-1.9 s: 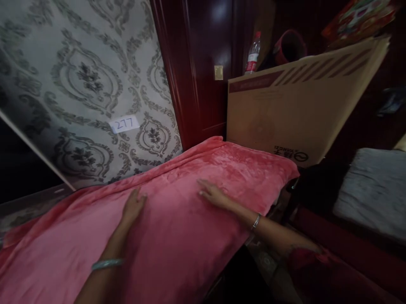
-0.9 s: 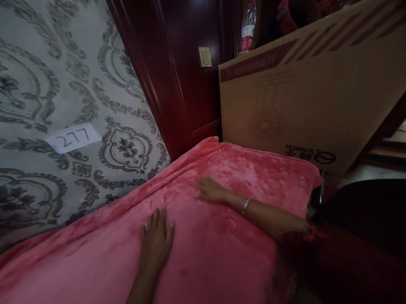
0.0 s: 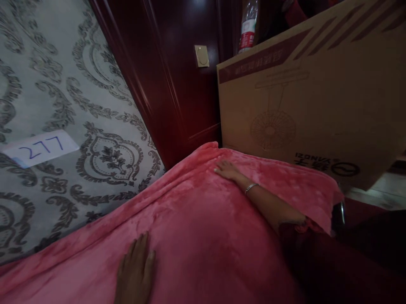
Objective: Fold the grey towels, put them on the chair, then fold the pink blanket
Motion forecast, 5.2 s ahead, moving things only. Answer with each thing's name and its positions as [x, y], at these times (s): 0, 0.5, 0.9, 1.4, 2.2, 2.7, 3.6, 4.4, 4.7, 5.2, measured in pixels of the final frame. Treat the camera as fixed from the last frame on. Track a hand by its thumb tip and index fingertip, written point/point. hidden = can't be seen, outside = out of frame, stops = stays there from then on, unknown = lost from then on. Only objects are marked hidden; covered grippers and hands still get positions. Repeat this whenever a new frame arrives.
pink fleece blanket: [165, 249] [165, 249] [165, 249] [165, 249] [165, 249] [165, 249] [165, 249] [165, 249] [165, 249] [173, 284]
left hand: [147, 255]/[145, 237] [143, 252]/[138, 234] [148, 248]/[144, 233] [150, 244]/[146, 230] outside outside unknown

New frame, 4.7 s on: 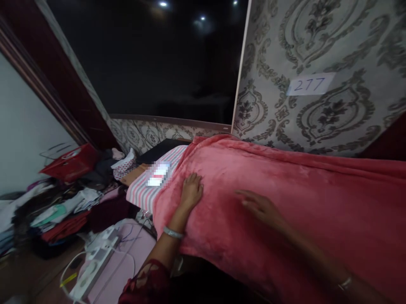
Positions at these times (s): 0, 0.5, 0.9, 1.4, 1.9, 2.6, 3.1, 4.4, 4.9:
pink fleece blanket: [279, 215] [284, 215] [288, 213] [290, 213] [290, 212] [271, 215] [282, 214] [306, 216] [306, 216]
left hand: [201, 185]/[201, 177] [187, 170]/[189, 163] [185, 161]/[185, 157] [189, 160]/[185, 154] [189, 162]/[186, 155] [186, 163]/[184, 157] [184, 160]/[185, 156] [224, 176]/[226, 168] [223, 175]/[225, 168]
right hand: [243, 205]/[232, 195] [247, 201]/[243, 189] [245, 204]/[238, 192] [246, 202]/[240, 191] [260, 193]/[256, 181] [254, 193]/[254, 181] [198, 262]/[186, 230] [256, 246]/[249, 215] [282, 246]/[273, 221]

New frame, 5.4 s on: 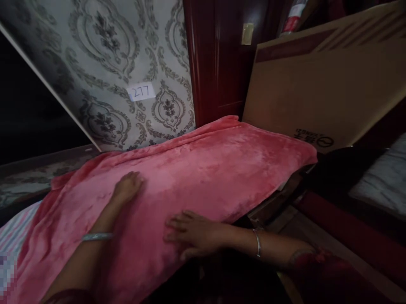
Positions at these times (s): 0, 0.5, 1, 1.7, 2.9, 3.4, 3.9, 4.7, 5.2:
left hand: [151, 177]/[148, 169] [172, 181]/[172, 172] [172, 181]/[171, 172] [171, 179]/[170, 171] [169, 180]/[168, 172] unknown
right hand: [178, 257]/[162, 237] [211, 180]/[207, 168] [206, 209]/[195, 193] [262, 167]/[268, 161] [253, 148]/[254, 140] [254, 143]/[254, 139] [286, 142]/[290, 140] [208, 199]/[199, 183] [250, 150]/[251, 145]

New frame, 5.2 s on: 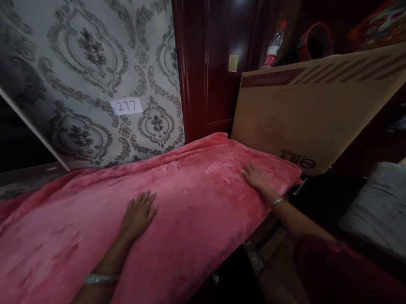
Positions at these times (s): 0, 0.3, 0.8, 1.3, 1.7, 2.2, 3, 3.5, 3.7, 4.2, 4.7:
pink fleece blanket: [152, 215] [152, 215] [152, 215] [152, 215] [152, 215] [152, 215] [152, 215] [152, 215] [152, 215] [143, 240] [135, 248]
left hand: [154, 207]/[155, 195] [154, 207]/[155, 196] [148, 205]/[151, 194] [153, 209]/[155, 202] [125, 232]/[127, 215] [81, 250]/[84, 234] [132, 245]/[127, 225] outside/[35, 298] outside outside outside
right hand: [240, 170]/[241, 164] [234, 166]/[237, 161] [167, 251]/[153, 229] [169, 230]/[160, 215] [184, 189]/[185, 180] outside [160, 205]/[158, 196] stops

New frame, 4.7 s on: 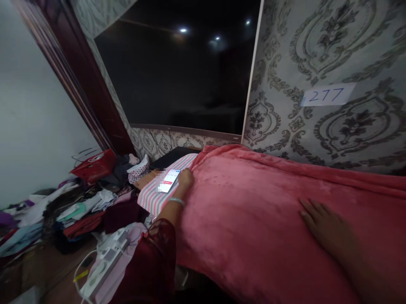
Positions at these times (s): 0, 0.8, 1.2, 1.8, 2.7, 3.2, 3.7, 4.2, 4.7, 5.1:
pink fleece blanket: [292, 230] [305, 224] stops
left hand: [189, 172]/[189, 173] [218, 172]/[214, 165] [235, 182]/[235, 173] [264, 220]/[270, 202] [226, 173]/[220, 167] [292, 204]/[289, 188] [257, 180]/[249, 169] [273, 194]/[271, 183] [272, 193]/[272, 182] [268, 188]/[270, 180]
right hand: [303, 212]/[300, 200] [301, 209]/[298, 198] [302, 208]/[298, 197] [302, 208]/[299, 198] [302, 209]/[298, 198] [322, 202]/[318, 192] [317, 201]/[317, 188] [282, 203]/[279, 190] outside [315, 210]/[321, 200]

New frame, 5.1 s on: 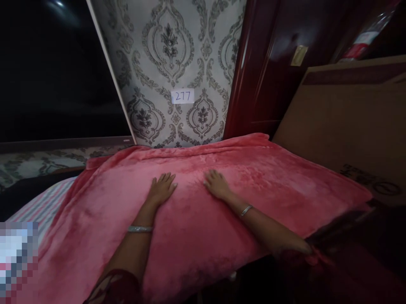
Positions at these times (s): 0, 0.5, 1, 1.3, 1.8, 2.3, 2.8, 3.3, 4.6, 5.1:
left hand: [174, 184]/[174, 176] [170, 180]/[173, 174] [169, 178]/[170, 173] [157, 170]/[161, 168] [154, 170]/[161, 168] [160, 171]/[163, 169] [173, 180]/[170, 173] [207, 221]/[206, 198] [184, 186]/[179, 177] [149, 187]/[143, 181]
right hand: [203, 183]/[204, 175] [233, 174]/[233, 167] [223, 168]/[224, 163] [171, 205]/[166, 188] [199, 190]/[194, 177] [223, 189]/[222, 177] [213, 191]/[209, 178] [219, 186]/[216, 177] stops

